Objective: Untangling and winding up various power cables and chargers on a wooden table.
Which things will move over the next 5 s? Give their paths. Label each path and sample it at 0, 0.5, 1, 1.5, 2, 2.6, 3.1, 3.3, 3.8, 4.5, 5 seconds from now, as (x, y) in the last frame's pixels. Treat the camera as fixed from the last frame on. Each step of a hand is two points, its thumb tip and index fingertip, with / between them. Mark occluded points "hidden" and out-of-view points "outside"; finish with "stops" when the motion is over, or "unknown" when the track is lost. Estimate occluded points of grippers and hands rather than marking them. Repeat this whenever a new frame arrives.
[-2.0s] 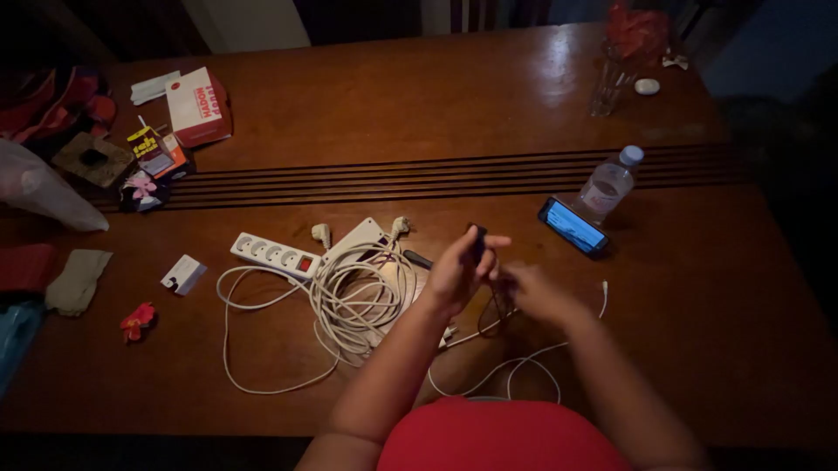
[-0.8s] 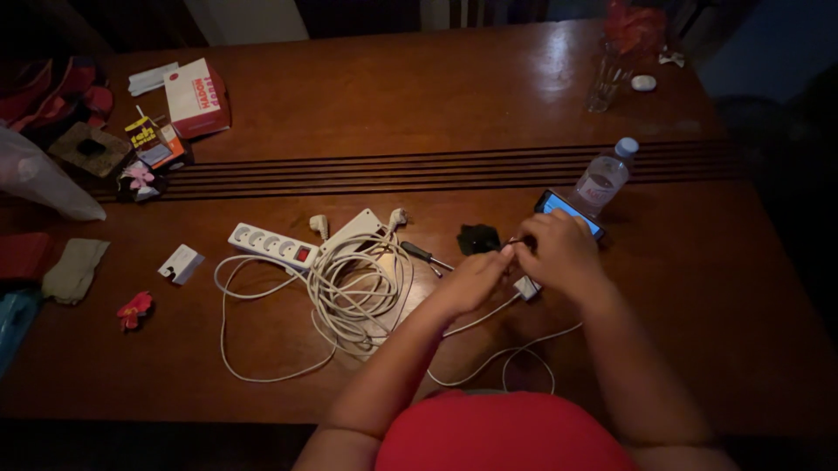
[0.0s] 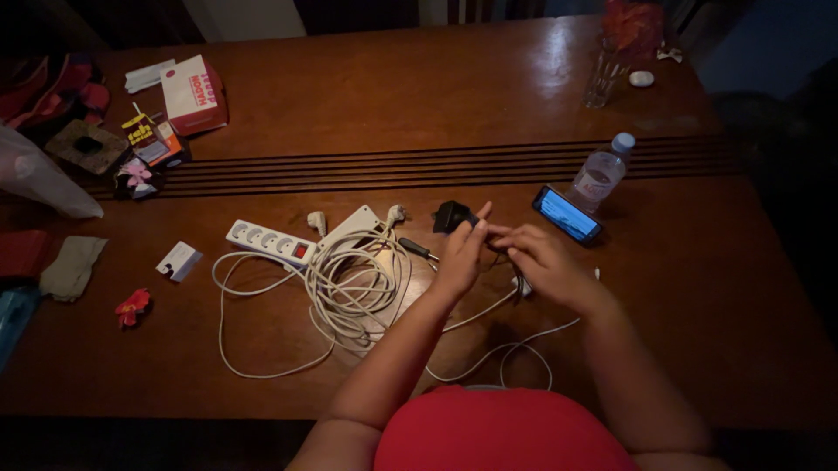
black charger with cable: (457, 220) (444, 220) (457, 216) (463, 235) (485, 251) (468, 229) (472, 229) (466, 230) (463, 227) (480, 229) (483, 240)
left hand: (482, 223)/(489, 204) (463, 210)/(479, 202) (466, 211)/(491, 206) (472, 224)/(500, 227) (504, 264)/(517, 277) (487, 253)/(499, 213) (470, 220)/(492, 204) (472, 223)/(484, 205) (470, 222)/(487, 215) (487, 235)/(502, 260) (496, 243)/(508, 274)
right hand: (510, 252)/(497, 246) (502, 284)/(506, 244) (496, 263)/(496, 239) (502, 246)/(494, 253) (522, 219)/(510, 231) (515, 251)/(501, 249) (499, 261)/(504, 247) (493, 262)/(497, 246) (486, 264)/(486, 245) (501, 271)/(496, 273) (528, 250)/(524, 242)

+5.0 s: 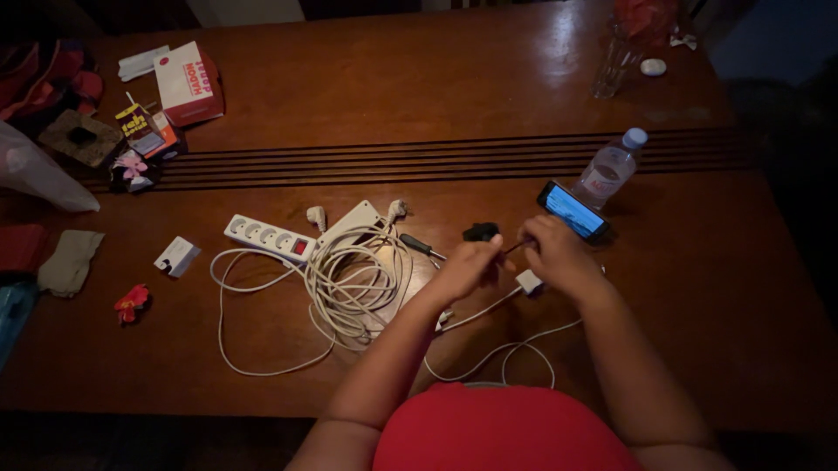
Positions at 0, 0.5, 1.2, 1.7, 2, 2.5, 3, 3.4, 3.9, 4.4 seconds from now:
black charger with cable: (483, 234) (482, 237) (458, 216) (463, 223) (466, 224) (441, 210) (455, 216) (453, 219) (446, 215) (433, 209)
left hand: (497, 238)/(509, 269) (514, 254)/(504, 271) (486, 221)/(496, 211) (487, 225)/(501, 218) (490, 222)/(503, 224) (462, 200)/(474, 195) (477, 211)/(494, 211) (489, 217)/(488, 202) (479, 214)/(480, 198) (468, 200)/(468, 184)
right hand: (529, 245)/(525, 237) (518, 237)/(528, 232) (513, 248)/(496, 243) (496, 260)/(493, 247) (505, 252)/(506, 241) (489, 294)/(493, 278) (492, 267)/(493, 254) (491, 269)/(489, 259) (490, 273)/(499, 262) (505, 245)/(534, 243)

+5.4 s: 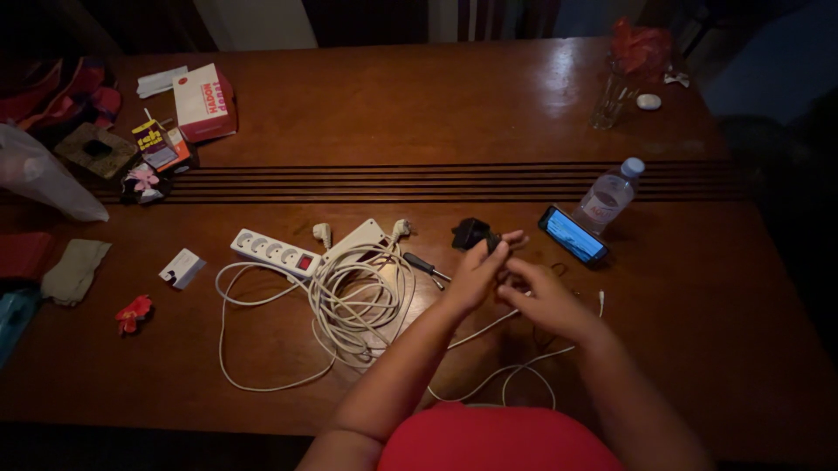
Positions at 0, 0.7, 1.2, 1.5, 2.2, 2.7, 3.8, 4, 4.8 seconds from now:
black charger with cable: (474, 235) (496, 263) (468, 240) (465, 230) (472, 244) (489, 269) (469, 243) (480, 242) (487, 265)
left hand: (502, 244)/(519, 233) (526, 298)/(530, 304) (478, 228)/(515, 229) (473, 218)/(507, 210) (494, 251)/(520, 247) (507, 280)/(526, 297) (484, 241)/(502, 239) (495, 250)/(514, 253) (515, 276)/(518, 303)
right hand: (500, 292)/(492, 277) (556, 235)/(538, 236) (517, 278)/(496, 265) (508, 287)/(492, 274) (518, 261)/(509, 275) (532, 248)/(524, 258) (496, 290)/(491, 294) (508, 296)/(495, 292) (514, 281)/(510, 264)

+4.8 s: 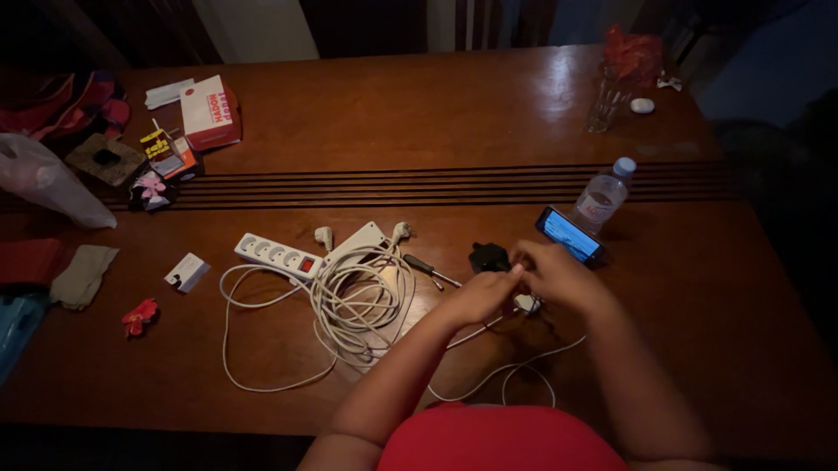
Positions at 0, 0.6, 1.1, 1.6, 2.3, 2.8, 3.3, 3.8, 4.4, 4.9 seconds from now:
black charger with cable: (491, 259) (472, 254) (467, 245) (488, 250) (493, 256) (493, 252) (490, 251) (482, 252) (470, 243) (472, 242)
left hand: (518, 268)/(522, 296) (507, 256)/(523, 263) (498, 249)/(510, 246) (515, 269)/(522, 284) (525, 297)/(531, 271) (516, 294)/(527, 280) (510, 293)/(523, 282) (512, 286)/(518, 277) (484, 237)/(507, 233) (497, 243)/(506, 232)
right hand: (518, 273)/(513, 257) (513, 258)/(518, 243) (510, 255)/(512, 250) (523, 246)/(517, 259) (525, 250)/(519, 256) (525, 248)/(517, 254) (527, 248)/(521, 254) (521, 255)/(519, 258) (498, 275)/(494, 284) (503, 293)/(491, 289)

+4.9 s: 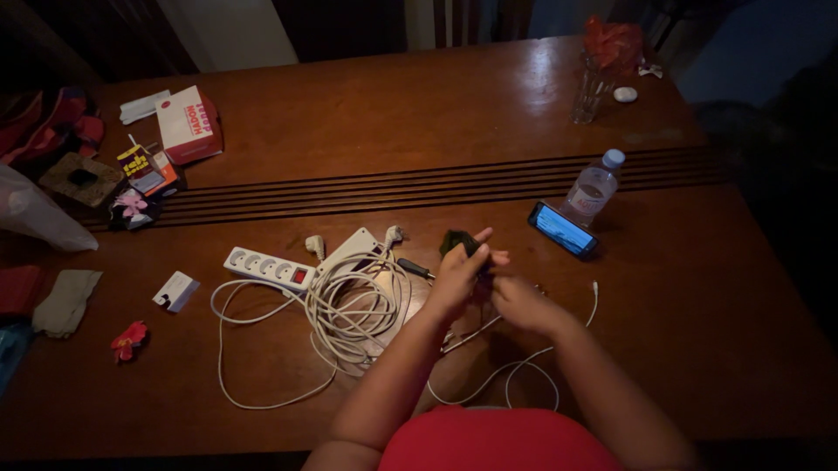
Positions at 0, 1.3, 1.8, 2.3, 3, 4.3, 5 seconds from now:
black charger with cable: (460, 246) (489, 273) (468, 254) (453, 250) (456, 246) (453, 241) (477, 278)
left hand: (485, 246)/(493, 234) (496, 265)/(497, 308) (504, 266)/(499, 285) (483, 246)/(499, 254) (481, 239)/(494, 229) (470, 236)/(483, 243) (481, 259)/(514, 273)
right hand: (494, 294)/(482, 290) (525, 277)/(521, 271) (506, 262)/(506, 254) (490, 268)/(493, 260) (490, 269)/(491, 263) (481, 278)/(480, 245) (508, 244)/(501, 254)

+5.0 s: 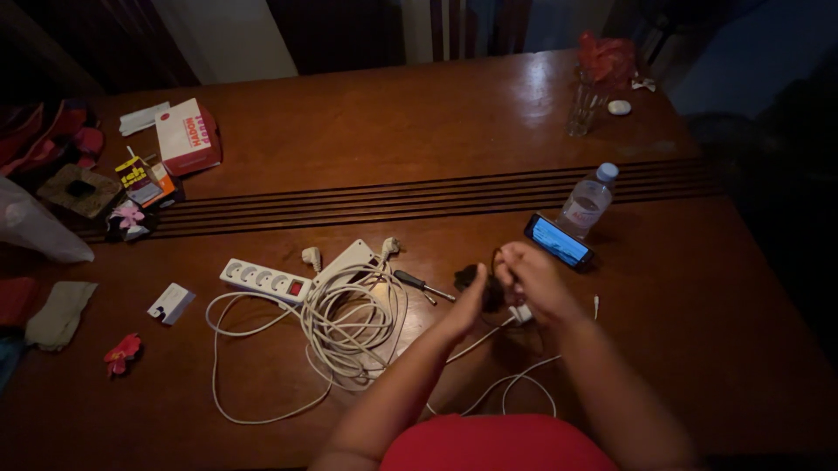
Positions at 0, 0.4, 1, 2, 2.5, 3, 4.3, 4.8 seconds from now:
black charger with cable: (477, 284) (462, 267) (465, 254) (450, 254) (449, 257) (451, 258) (488, 273) (485, 273)
left hand: (480, 265)/(513, 280) (478, 258)/(508, 268) (465, 239)/(492, 239) (484, 251)/(487, 231) (469, 242)/(480, 232) (464, 241)/(482, 236) (497, 269)/(499, 312) (503, 275)/(515, 309)
right hand: (508, 250)/(500, 260) (505, 262)/(499, 269) (487, 291)/(483, 283) (489, 278)/(478, 271) (486, 284)/(482, 290) (487, 286)/(479, 287) (513, 305)/(507, 300) (517, 293)/(506, 285)

